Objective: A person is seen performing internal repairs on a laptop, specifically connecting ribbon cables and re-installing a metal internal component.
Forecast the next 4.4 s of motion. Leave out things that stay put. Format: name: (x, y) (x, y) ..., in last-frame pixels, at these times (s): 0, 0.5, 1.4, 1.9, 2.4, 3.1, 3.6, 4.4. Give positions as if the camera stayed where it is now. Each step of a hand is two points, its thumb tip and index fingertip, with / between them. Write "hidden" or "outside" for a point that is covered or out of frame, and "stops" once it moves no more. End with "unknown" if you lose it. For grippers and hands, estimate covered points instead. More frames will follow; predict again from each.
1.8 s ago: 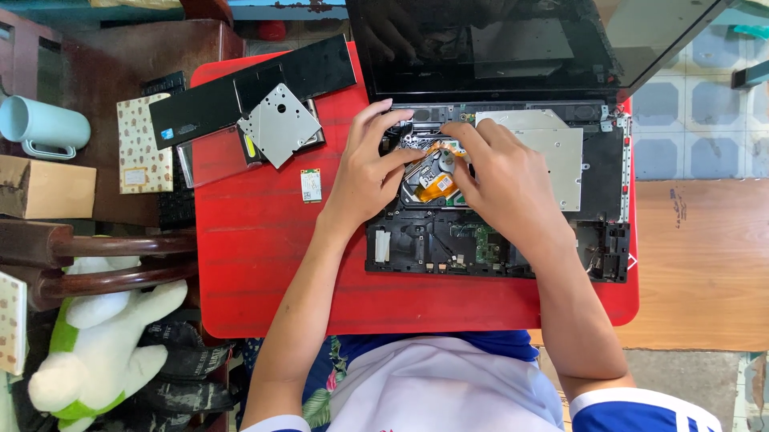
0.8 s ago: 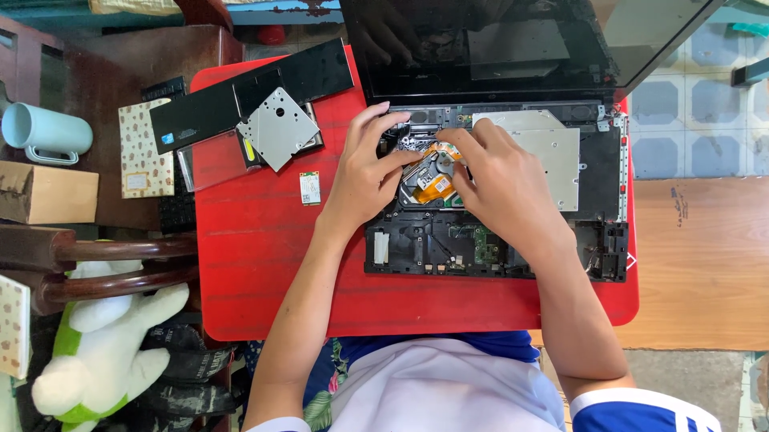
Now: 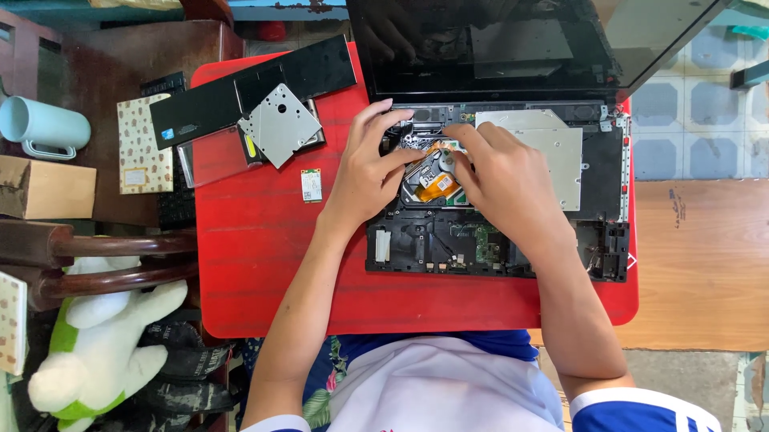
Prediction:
small white-handled screwdriver: hidden (452, 143) (503, 136) (491, 140) (486, 143) (482, 146) (491, 144) (497, 141)
left hand: (400, 152)/(422, 156) (401, 149)/(423, 156) (410, 153)/(424, 151) (432, 168)/(447, 158) stops
right hand: (459, 151)/(449, 137) (456, 148)/(452, 136) (479, 129)/(483, 109) (473, 133)/(470, 115) (466, 137)/(467, 121) (472, 147)/(460, 117) (468, 137)/(466, 130) (475, 139)/(470, 114)

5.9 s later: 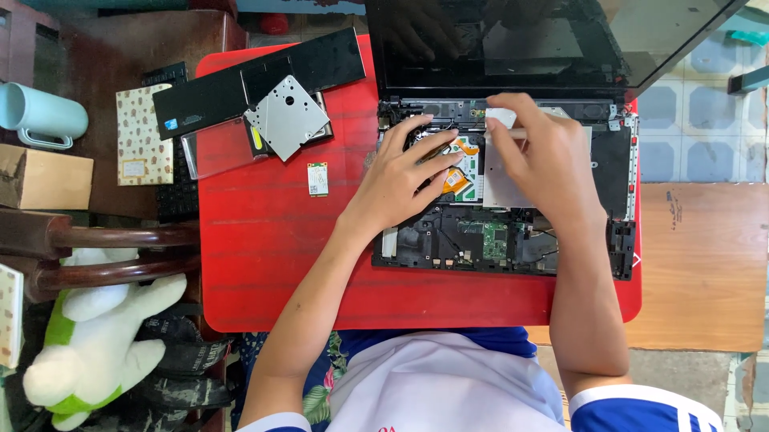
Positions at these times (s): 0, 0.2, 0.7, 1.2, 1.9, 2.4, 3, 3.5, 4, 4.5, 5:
small white-handled screwdriver: (515, 133) (516, 131) (511, 134) (503, 134) (500, 138) (480, 152) (475, 153) (479, 152) (467, 164) (466, 164) (473, 157)
left hand: (444, 169)/(458, 162) (447, 168)/(458, 161) (446, 169)/(453, 163) (445, 169)/(455, 161) (431, 156)/(443, 133) (429, 153)/(443, 135) (426, 152)/(439, 139) (421, 154)/(433, 131) (424, 154)/(431, 130) (423, 156)/(429, 129) (425, 154)/(427, 125)
right hand: (491, 123)/(490, 106) (493, 121)/(493, 102) (489, 124)/(486, 106) (487, 138)/(481, 104) (486, 140)/(477, 109) (465, 153)/(452, 130) (465, 156)/(449, 133) (465, 155)/(449, 127) (455, 168)/(440, 142) (454, 167)/(442, 140) (457, 160)/(449, 137)

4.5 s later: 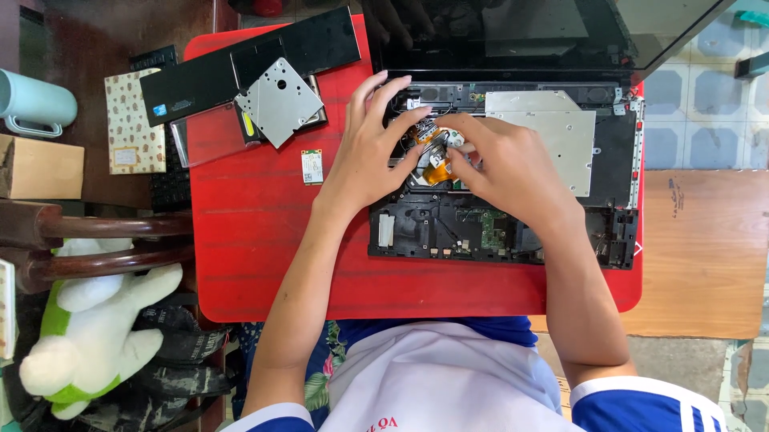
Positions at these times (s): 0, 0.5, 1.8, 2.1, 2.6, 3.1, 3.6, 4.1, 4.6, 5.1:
small white-handled screwdriver: (465, 149) (472, 142) (472, 134) (464, 136) (447, 133) (463, 134) (461, 140) (461, 131) stops
right hand: (453, 153)/(440, 124) (456, 145)/(448, 121) (454, 133)/(452, 114) (447, 136)/(445, 118) (436, 135)/(441, 125) (449, 134)/(442, 113) (450, 137)/(440, 116) (448, 131)/(444, 113) stops

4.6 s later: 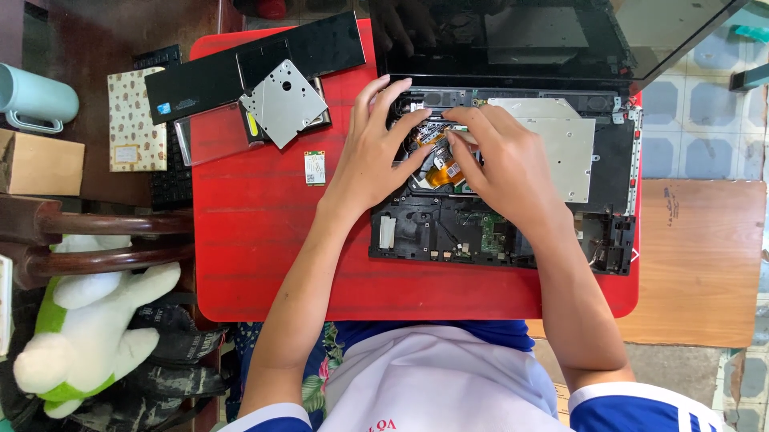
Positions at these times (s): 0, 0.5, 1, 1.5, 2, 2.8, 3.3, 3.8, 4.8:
small white-handled screwdriver: (465, 137) (467, 136) (470, 134) (470, 135) (474, 133) (488, 135) (470, 135) (470, 129) (472, 139)
left hand: (430, 141)/(426, 113) (421, 134)/(421, 109) (429, 142)/(424, 112) (423, 137)/(420, 108) (425, 135)/(423, 110) (423, 134)/(420, 110) (421, 128)/(421, 100) (420, 125)/(418, 96) (426, 134)/(424, 108)
right hand: (453, 135)/(449, 118) (454, 133)/(451, 116) (457, 133)/(453, 113) (457, 133)/(454, 114) (456, 129)/(455, 106) (482, 117)/(461, 107) (471, 118)/(450, 115) (471, 116)/(456, 113) (471, 129)/(456, 129)

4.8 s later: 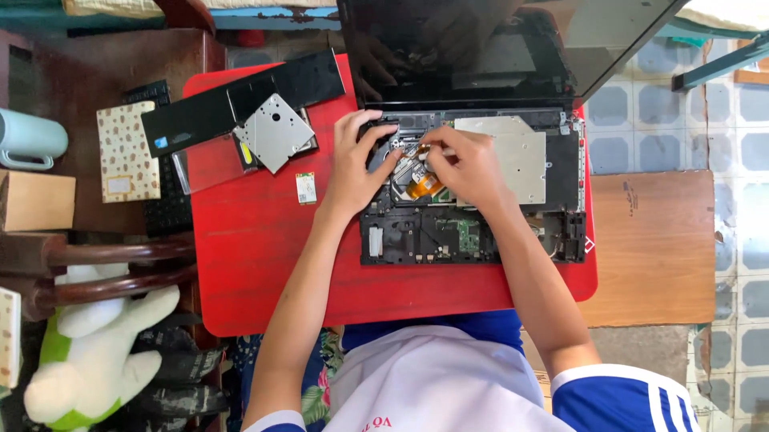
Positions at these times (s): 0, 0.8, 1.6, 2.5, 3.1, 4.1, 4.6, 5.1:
small white-handled screwdriver: (440, 152) (441, 153) (439, 153) (439, 155) (419, 172) stops
left hand: (400, 150)/(396, 128) (399, 150)/(396, 130) (398, 147)/(397, 129) (399, 147)/(397, 129) (397, 147)/(397, 128) (400, 172)/(380, 160) (399, 171)/(386, 166) (399, 171)/(386, 167)
right hand: (439, 144)/(425, 145) (439, 141)/(425, 142) (423, 148)/(418, 143) (436, 158)/(437, 151) (419, 177)/(421, 172) stops

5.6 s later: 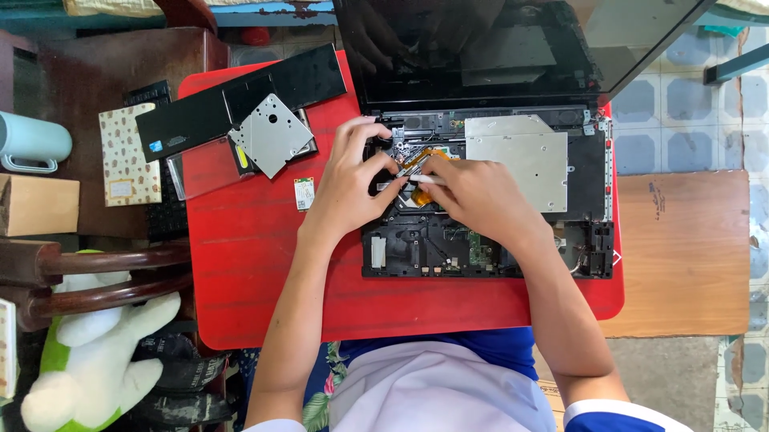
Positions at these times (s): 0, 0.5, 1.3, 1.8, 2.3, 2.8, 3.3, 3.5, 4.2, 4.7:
left hand: (405, 177)/(391, 173) (403, 176)/(390, 170) (402, 167)/(387, 159) (403, 171)/(387, 160) (402, 170)/(386, 158) (402, 169)/(387, 158) (407, 174)/(392, 155) stops

